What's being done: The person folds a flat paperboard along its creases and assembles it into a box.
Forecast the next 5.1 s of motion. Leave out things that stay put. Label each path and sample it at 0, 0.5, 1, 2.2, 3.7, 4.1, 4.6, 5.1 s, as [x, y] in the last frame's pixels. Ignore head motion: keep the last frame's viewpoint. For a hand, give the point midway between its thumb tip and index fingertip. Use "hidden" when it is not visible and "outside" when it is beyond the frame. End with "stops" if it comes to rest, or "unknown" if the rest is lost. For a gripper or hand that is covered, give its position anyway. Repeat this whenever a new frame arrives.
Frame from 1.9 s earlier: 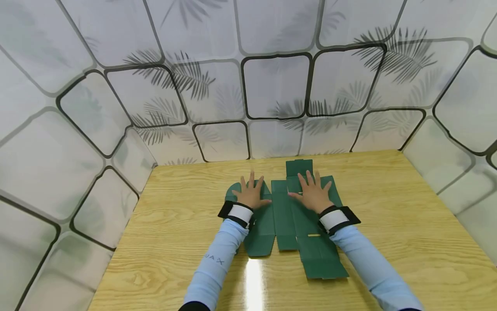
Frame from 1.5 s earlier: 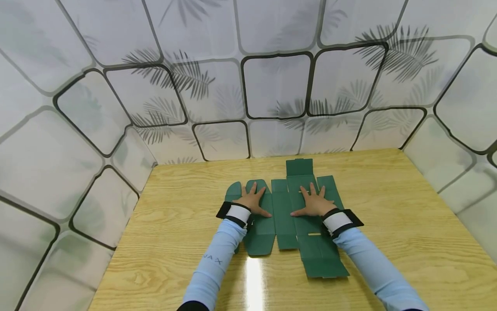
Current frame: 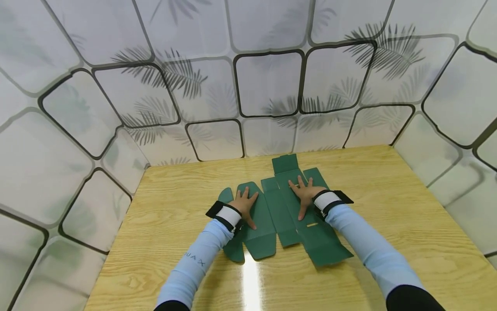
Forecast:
left hand: [257, 209] [257, 212] [257, 213] [261, 225] [281, 237] [286, 236] [289, 234] [292, 232]
right hand: [293, 198] [290, 197] [291, 197] [286, 200] [279, 195] [277, 194] [271, 189] [272, 189]

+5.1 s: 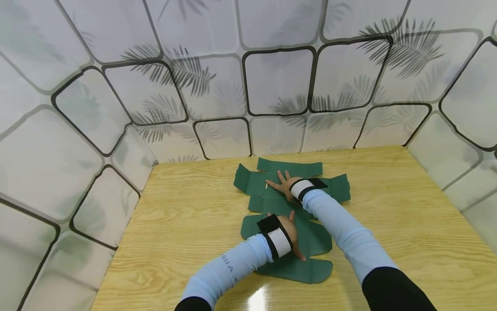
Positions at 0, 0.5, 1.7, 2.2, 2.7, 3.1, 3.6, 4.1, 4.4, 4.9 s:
right hand: [279, 190] [276, 192] [274, 193] [273, 174] [280, 165] [281, 162] [282, 160] [282, 158] [282, 155] [283, 154]

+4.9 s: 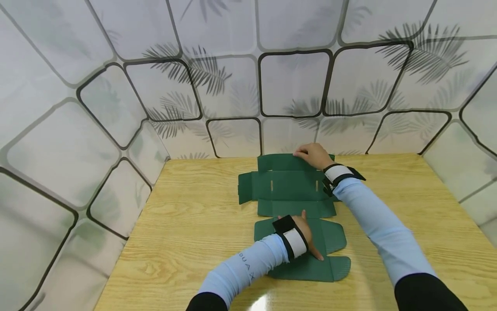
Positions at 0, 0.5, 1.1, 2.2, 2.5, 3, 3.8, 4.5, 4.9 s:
green paperboard box blank: [296, 207] [296, 207] [298, 201] [298, 195] [299, 195] [299, 195] stops
left hand: [313, 232] [312, 232] [314, 224] [312, 215] [312, 215] [311, 215] [294, 159] [266, 159] [275, 163]

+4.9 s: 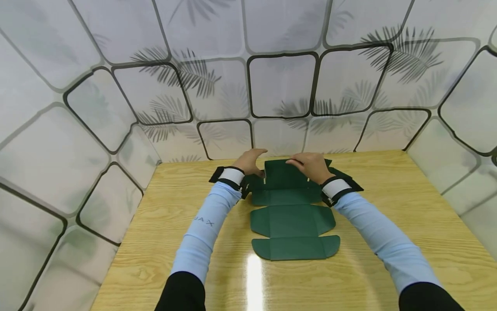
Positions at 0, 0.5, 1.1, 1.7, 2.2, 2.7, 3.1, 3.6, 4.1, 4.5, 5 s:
left hand: [266, 163] [275, 167] [275, 169] [274, 168] [274, 168] [266, 170] [236, 158] [240, 188] [257, 195] [259, 191] [263, 192]

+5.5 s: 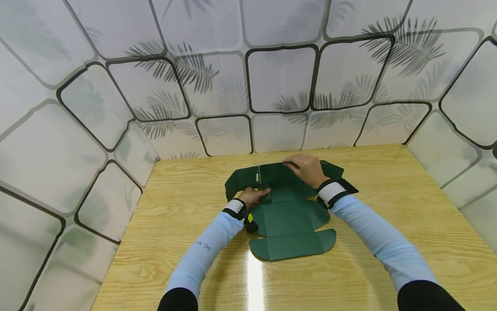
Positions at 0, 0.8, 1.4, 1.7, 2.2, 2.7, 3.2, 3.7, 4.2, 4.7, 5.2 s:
left hand: [262, 190] [264, 193] [265, 194] [264, 191] [262, 192] [214, 164] [234, 170] [253, 169] [262, 175] [268, 178] [269, 179]
right hand: [283, 163] [285, 167] [285, 168] [286, 168] [286, 168] [287, 172] stops

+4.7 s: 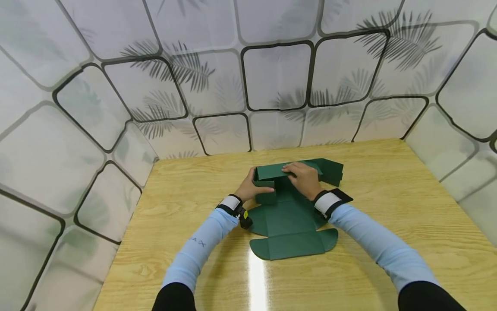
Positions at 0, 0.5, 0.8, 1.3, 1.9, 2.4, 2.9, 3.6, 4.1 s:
left hand: [266, 176] [267, 177] [265, 174] [261, 174] [261, 173] [261, 173] [260, 173] [260, 172] [255, 170]
right hand: [284, 172] [284, 172] [283, 172] [283, 171] [283, 170] [283, 170] [283, 170] [282, 171] [293, 150]

